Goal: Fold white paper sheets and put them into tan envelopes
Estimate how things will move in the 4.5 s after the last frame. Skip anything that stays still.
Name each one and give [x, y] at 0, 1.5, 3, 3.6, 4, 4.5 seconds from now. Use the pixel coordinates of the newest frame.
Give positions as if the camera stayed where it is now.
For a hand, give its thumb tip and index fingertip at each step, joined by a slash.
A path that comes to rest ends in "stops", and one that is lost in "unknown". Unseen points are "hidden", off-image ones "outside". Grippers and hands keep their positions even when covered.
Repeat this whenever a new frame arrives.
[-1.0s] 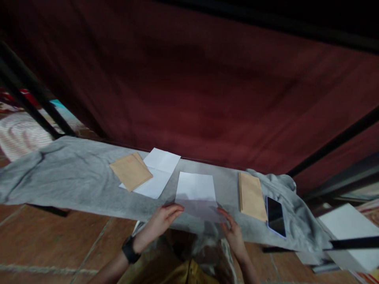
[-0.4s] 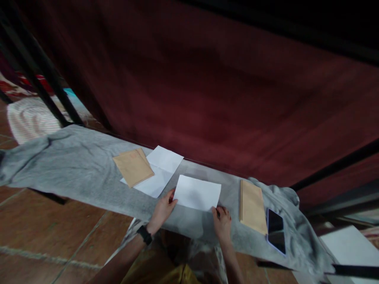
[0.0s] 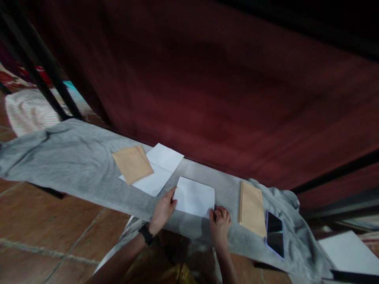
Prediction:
left hand: [174, 201]/[176, 188] [191, 209]/[196, 199] [194, 224]/[199, 209] [192, 214]/[193, 201] [191, 198]/[195, 188] [193, 199]/[191, 187]
right hand: [213, 212]/[213, 212] [195, 199]/[193, 190] [201, 212]/[196, 204] [196, 197]/[195, 187] [196, 195]/[196, 186] [198, 198]/[199, 189]

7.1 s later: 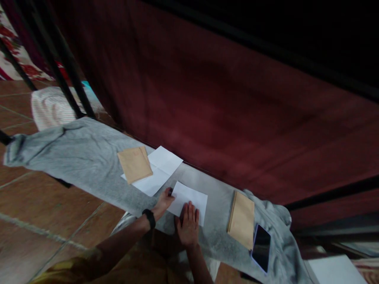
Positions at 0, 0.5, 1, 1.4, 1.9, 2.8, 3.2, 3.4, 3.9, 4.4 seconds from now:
white paper sheet: [188, 204] [199, 195] [195, 208] stops
left hand: [177, 196]/[177, 191] [187, 196]/[187, 193] [184, 200]/[186, 184] [182, 201]/[186, 187] [192, 206]/[197, 198] [184, 204]/[186, 191] [185, 215]/[190, 203] [183, 214]/[185, 200] [183, 216]/[189, 202] [190, 223]/[194, 210]
right hand: [178, 218]/[185, 205] [208, 203]/[203, 198] [215, 232]/[217, 229] [195, 210]/[198, 200] [195, 208]/[196, 198] [204, 214]/[209, 205] [193, 220]/[199, 208] [199, 223]/[206, 211] [201, 225]/[207, 213] [196, 216]/[198, 205]

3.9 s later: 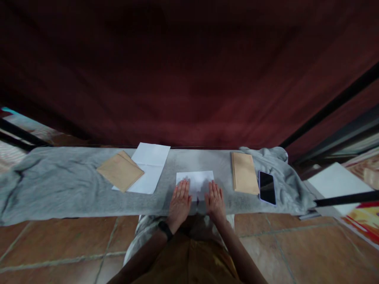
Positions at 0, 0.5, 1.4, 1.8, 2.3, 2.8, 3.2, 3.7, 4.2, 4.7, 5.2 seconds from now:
left hand: [188, 197]/[189, 183] [197, 199]/[197, 187] [188, 186]/[187, 176] [185, 182]/[184, 173] [187, 181]/[187, 179] unknown
right hand: [207, 196]/[209, 184] [200, 191]/[200, 181] [201, 184]/[203, 174] [213, 193]/[216, 181] [212, 207]/[210, 194] [209, 205]/[200, 193] [207, 192]/[206, 191] [205, 190]/[206, 190] [202, 189]/[201, 183] [198, 190]/[201, 178] [201, 192]/[202, 180]

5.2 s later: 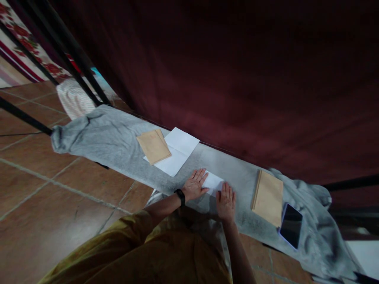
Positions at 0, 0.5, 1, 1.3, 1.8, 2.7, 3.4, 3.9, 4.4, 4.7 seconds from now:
white paper sheet: [211, 185] [208, 183] [210, 182] [211, 182] [210, 183] [210, 182] [210, 176] [207, 182] stops
left hand: [209, 190]/[207, 175] [214, 193]/[217, 183] [220, 188]/[222, 178] [214, 185]/[216, 174] [209, 203]/[216, 193] [200, 190]/[206, 185] [203, 162]/[201, 156] [200, 179]/[197, 179] [207, 186]/[209, 176] [208, 186]/[205, 173]
right hand: [218, 194]/[223, 184] [214, 203]/[214, 192] [212, 208]/[213, 196] [212, 209]/[216, 197] [216, 209]/[216, 197] [217, 199]/[220, 187] [217, 185]/[212, 184] [223, 187]/[224, 181] [208, 193]/[210, 183] [210, 194]/[214, 183]

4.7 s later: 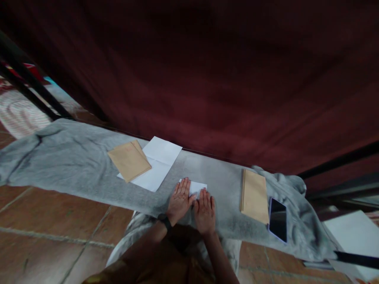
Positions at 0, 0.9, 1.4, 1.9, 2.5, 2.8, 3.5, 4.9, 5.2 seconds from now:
left hand: [194, 196]/[191, 182] [205, 198]/[208, 188] [206, 198]/[209, 187] [189, 204]/[190, 190] [185, 190]/[188, 184] [186, 188]/[187, 185] unknown
right hand: [198, 204]/[201, 191] [202, 213]/[201, 203] [201, 220]/[200, 207] [201, 209]/[200, 198] [207, 190]/[204, 185] [205, 191]/[203, 188] [194, 206]/[192, 197] [202, 205]/[209, 193] [203, 206]/[209, 194]

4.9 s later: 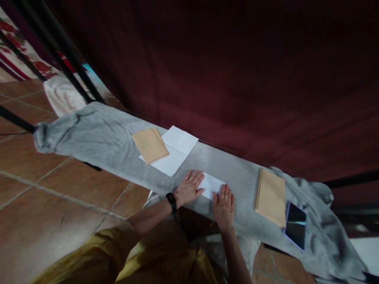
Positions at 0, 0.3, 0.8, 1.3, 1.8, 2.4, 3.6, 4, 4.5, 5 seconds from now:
left hand: [204, 190]/[205, 178] [210, 201]/[214, 188] [208, 193]/[212, 182] [203, 185]/[205, 174] [201, 193]/[206, 186] [200, 191]/[208, 190] [209, 191]/[215, 182] [198, 188]/[200, 176] [150, 156]/[141, 153] unknown
right hand: [216, 196]/[223, 186] [216, 197]/[223, 187] [211, 195]/[216, 184] [219, 196]/[227, 186] [221, 197]/[226, 188] [222, 201]/[223, 191] [213, 189]/[215, 180] [207, 195]/[204, 187] stops

